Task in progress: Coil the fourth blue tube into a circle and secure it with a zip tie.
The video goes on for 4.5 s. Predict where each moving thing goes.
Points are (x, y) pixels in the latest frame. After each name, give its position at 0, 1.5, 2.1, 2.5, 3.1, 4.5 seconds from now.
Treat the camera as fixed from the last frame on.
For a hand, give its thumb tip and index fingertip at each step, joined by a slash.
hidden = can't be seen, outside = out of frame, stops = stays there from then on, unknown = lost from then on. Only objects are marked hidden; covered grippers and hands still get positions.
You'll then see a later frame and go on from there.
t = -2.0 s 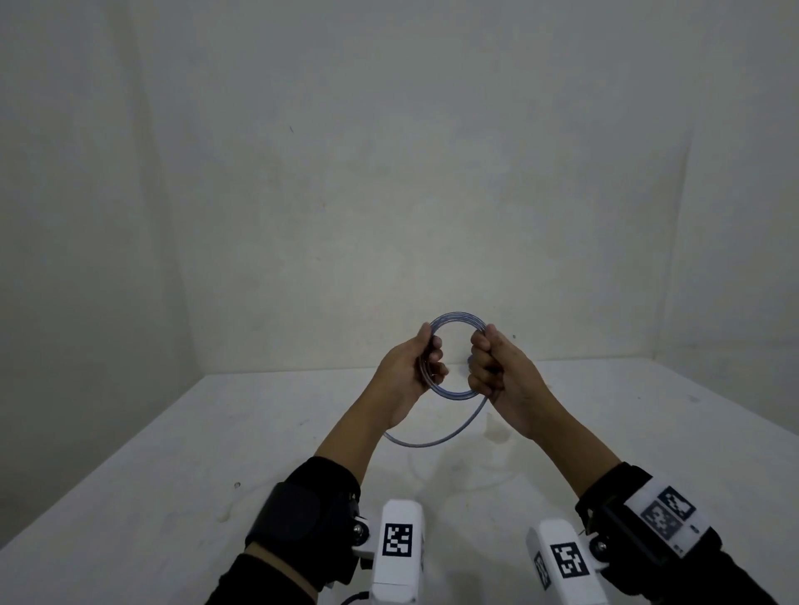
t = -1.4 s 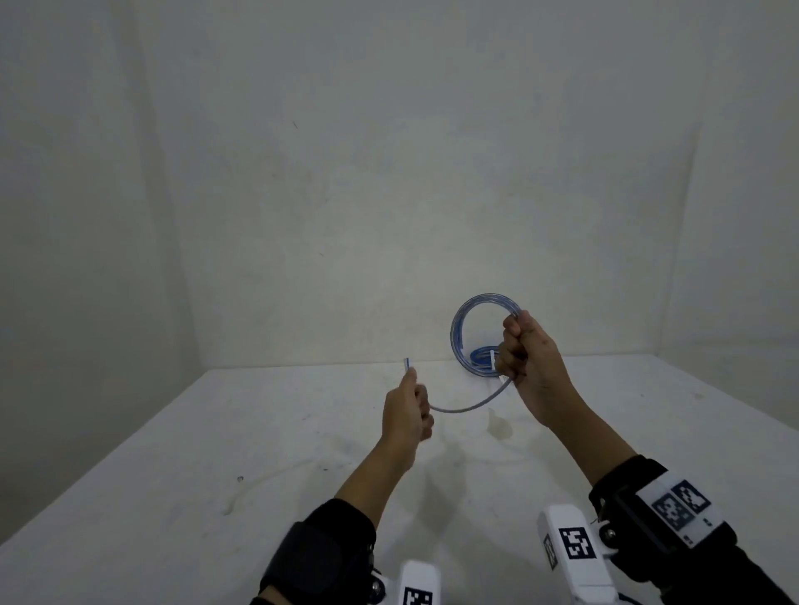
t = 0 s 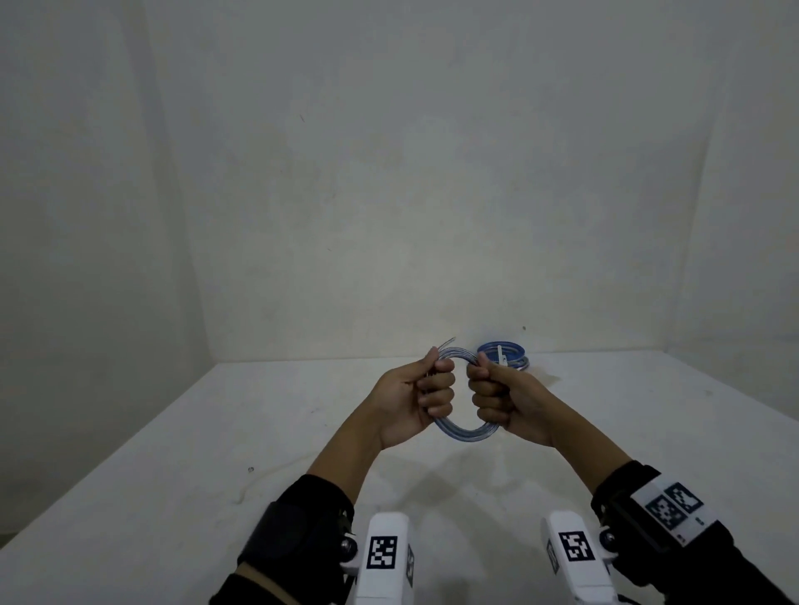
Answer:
blue translucent tube coil: (464, 394) (207, 447) (244, 445) (331, 418) (399, 408) (414, 442)
white zip tie: hidden hidden (315, 447) (368, 395) (414, 379) (406, 375)
left hand: (436, 348)/(439, 370) (194, 401)/(202, 422) (228, 402)/(239, 423) (317, 382)/(324, 399) (383, 370)/(400, 392) (402, 379)/(402, 354)
right hand: (477, 351)/(482, 378) (288, 491)/(271, 458) (323, 450)/(314, 449) (392, 376)/(404, 382) (407, 379)/(432, 387) (412, 380)/(414, 363)

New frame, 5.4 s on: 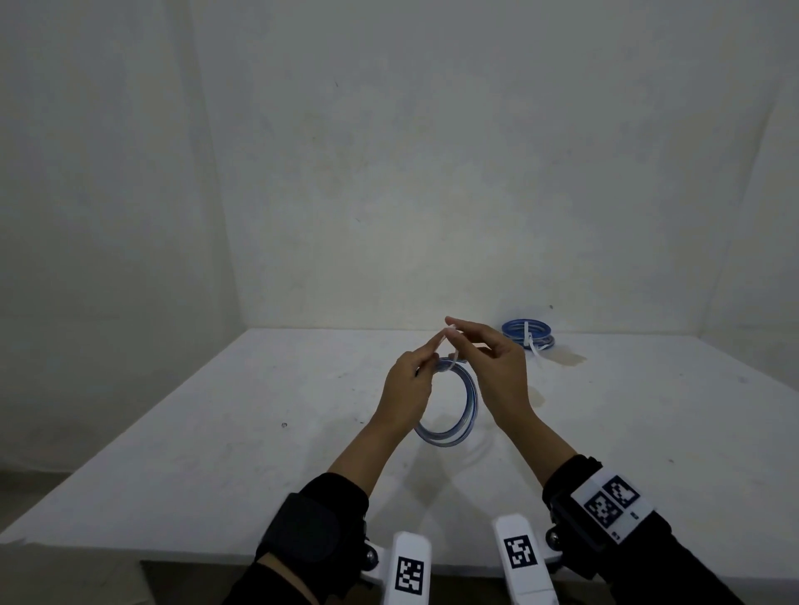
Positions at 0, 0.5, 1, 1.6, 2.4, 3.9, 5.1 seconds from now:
blue translucent tube coil: (446, 403) (445, 405) (459, 412) (455, 415) (472, 425) (498, 442) (468, 398)
white zip tie: (452, 349) (446, 357) (460, 358) (460, 361) (471, 357) (488, 375) (548, 400)
left hand: (432, 352)/(443, 325) (433, 350)/(450, 333) (445, 352)/(461, 344) (437, 351)/(458, 355) (471, 361)/(470, 377) (484, 379)/(497, 394) (460, 351)/(469, 370)
right hand: (455, 331)/(453, 319) (450, 330)/(447, 327) (469, 328)/(466, 329) (462, 326)/(472, 325) (480, 320)/(477, 320) (484, 333)/(478, 346) (545, 353)/(514, 392)

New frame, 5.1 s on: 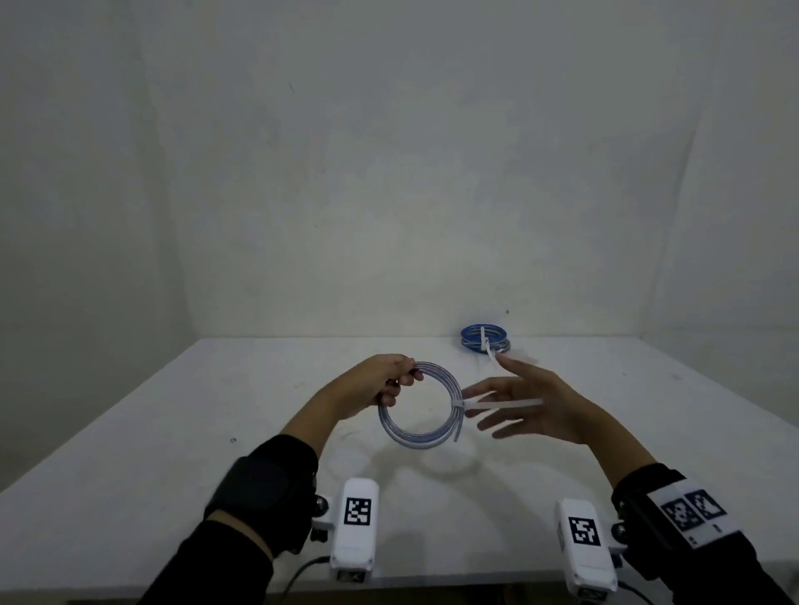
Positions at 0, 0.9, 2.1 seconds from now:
blue translucent tube coil: (421, 405) (490, 352) (484, 327)
white zip tie: (497, 404) (532, 395) (489, 356)
left hand: (413, 358)/(421, 377) (442, 349)/(445, 348) (456, 381)/(446, 367)
right hand: (493, 359)/(465, 397) (506, 355)/(507, 361) (482, 328)/(504, 328)

